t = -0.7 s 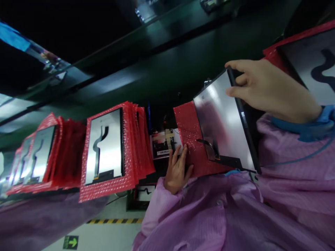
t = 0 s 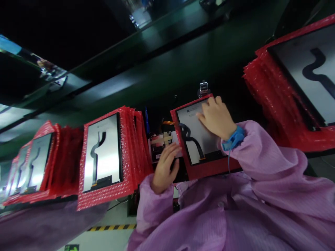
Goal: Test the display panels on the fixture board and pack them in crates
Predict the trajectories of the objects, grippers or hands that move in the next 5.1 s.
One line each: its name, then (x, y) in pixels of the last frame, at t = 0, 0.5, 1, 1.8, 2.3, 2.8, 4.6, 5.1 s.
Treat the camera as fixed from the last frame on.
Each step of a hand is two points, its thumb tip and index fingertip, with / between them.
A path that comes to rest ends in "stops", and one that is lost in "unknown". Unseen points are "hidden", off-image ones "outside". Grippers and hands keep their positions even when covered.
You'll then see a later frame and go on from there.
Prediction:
display panel with black flex cable: (200, 132) (199, 131) (196, 130) (197, 130) (197, 131) (203, 132) (77, 163) (92, 153)
red bubble-wrap sleeve: (202, 139) (202, 139) (202, 139) (202, 139) (202, 139) (204, 138) (76, 174) (88, 165)
amber test ribbon cable: (167, 123) (174, 126) (170, 133) (172, 135) (173, 134) (158, 118) stops
left hand: (177, 158)/(183, 146) (175, 127)/(178, 125) (171, 135)/(174, 132) (173, 135)/(175, 140) (173, 135)/(174, 139) (169, 144)/(148, 133) (74, 168)/(72, 184) unknown
right hand: (198, 113)/(202, 109) (177, 132)/(181, 129) (173, 135)/(176, 138) (178, 137)/(179, 141) (176, 137)/(178, 139) (206, 97)/(204, 99) (205, 96)/(201, 87) (200, 92)/(196, 79)

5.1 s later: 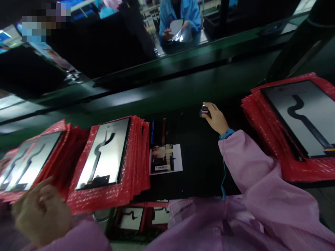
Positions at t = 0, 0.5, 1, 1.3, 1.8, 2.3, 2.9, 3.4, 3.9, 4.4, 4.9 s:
display panel with black flex cable: (304, 117) (304, 117) (304, 117) (304, 117) (322, 123) (305, 140) (209, 156) (208, 151) stops
red bubble-wrap sleeve: (303, 122) (303, 122) (303, 122) (303, 122) outside (321, 150) (209, 163) (208, 158) (207, 156) stops
blue pen: (153, 131) (153, 131) (153, 131) (153, 131) (153, 131) (153, 131) (153, 131) (153, 131) (155, 125) (225, 183) (262, 174)
blue pen cap: hidden hidden hidden hidden hidden hidden hidden hidden hidden (209, 193) (181, 181)
right hand: (204, 114)/(201, 103) (204, 114)/(202, 104) (231, 147)/(226, 133) (309, 165)/(325, 159) (299, 171)/(321, 166) (280, 175)/(276, 176) (226, 167)/(226, 155) (225, 157)/(225, 152) (228, 162)/(225, 158) (205, 178)/(212, 193) (247, 160)/(235, 164)

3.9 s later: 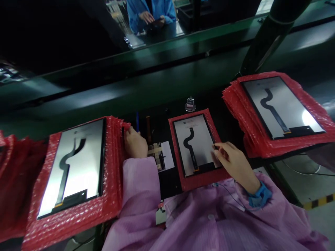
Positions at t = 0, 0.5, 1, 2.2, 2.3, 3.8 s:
blue pen: (138, 124) (216, 170) (245, 155) hidden hidden (229, 170)
blue pen cap: hidden (203, 182) (174, 177) (183, 173) (182, 174) (204, 188)
left hand: (137, 134)/(134, 128) (205, 183)/(212, 182) (173, 177)/(176, 179) (182, 176)/(185, 175) (182, 176)/(184, 175) (203, 187)/(207, 183)
right hand: (216, 150)/(214, 147) (197, 169)/(206, 182) (233, 145)/(223, 151) unknown

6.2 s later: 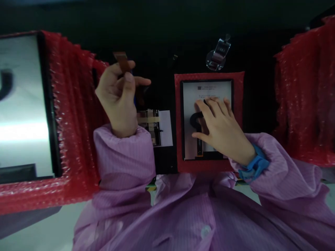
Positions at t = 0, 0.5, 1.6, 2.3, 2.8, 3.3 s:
amber test ribbon cable: (125, 66) (157, 97) (161, 119) (162, 119) (163, 119) (153, 116)
left hand: (133, 72)/(134, 67) (160, 93)/(166, 97) (170, 118)/(169, 124) (172, 119)/(169, 126) (174, 121)/(170, 126) (165, 118)/(165, 117)
right hand: (196, 131)/(195, 103) (188, 129)/(203, 84) (178, 121)/(177, 125) (177, 123)/(177, 127) (177, 125)/(177, 127) (176, 124)/(174, 123)

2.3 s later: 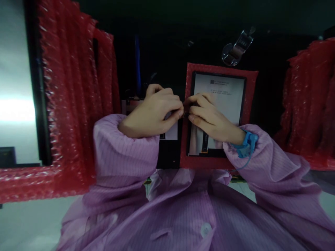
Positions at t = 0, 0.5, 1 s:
amber test ribbon cable: (178, 109) (178, 109) (174, 104)
left hand: (183, 112)/(177, 119) (185, 114)/(179, 119) (179, 109)/(176, 109)

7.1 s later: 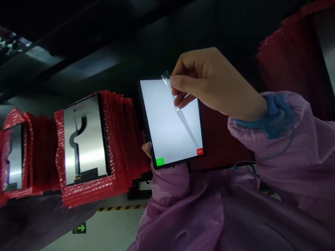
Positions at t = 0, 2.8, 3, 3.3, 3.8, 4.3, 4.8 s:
display panel with black flex cable: (171, 122) (197, 118) (197, 118) (198, 120) (208, 125) (214, 123) (204, 124)
left hand: (148, 139)/(163, 118) (173, 139)/(174, 127) (171, 147)/(166, 138) (174, 150)/(170, 138) (181, 156)/(177, 142) (187, 159)/(186, 143) (180, 151)/(180, 135)
right hand: (162, 81)/(174, 88) (185, 69)/(190, 69) (187, 70)/(193, 68) (188, 70)/(193, 69) (202, 70)/(202, 51) (220, 81)/(212, 66) (193, 100)/(200, 99)

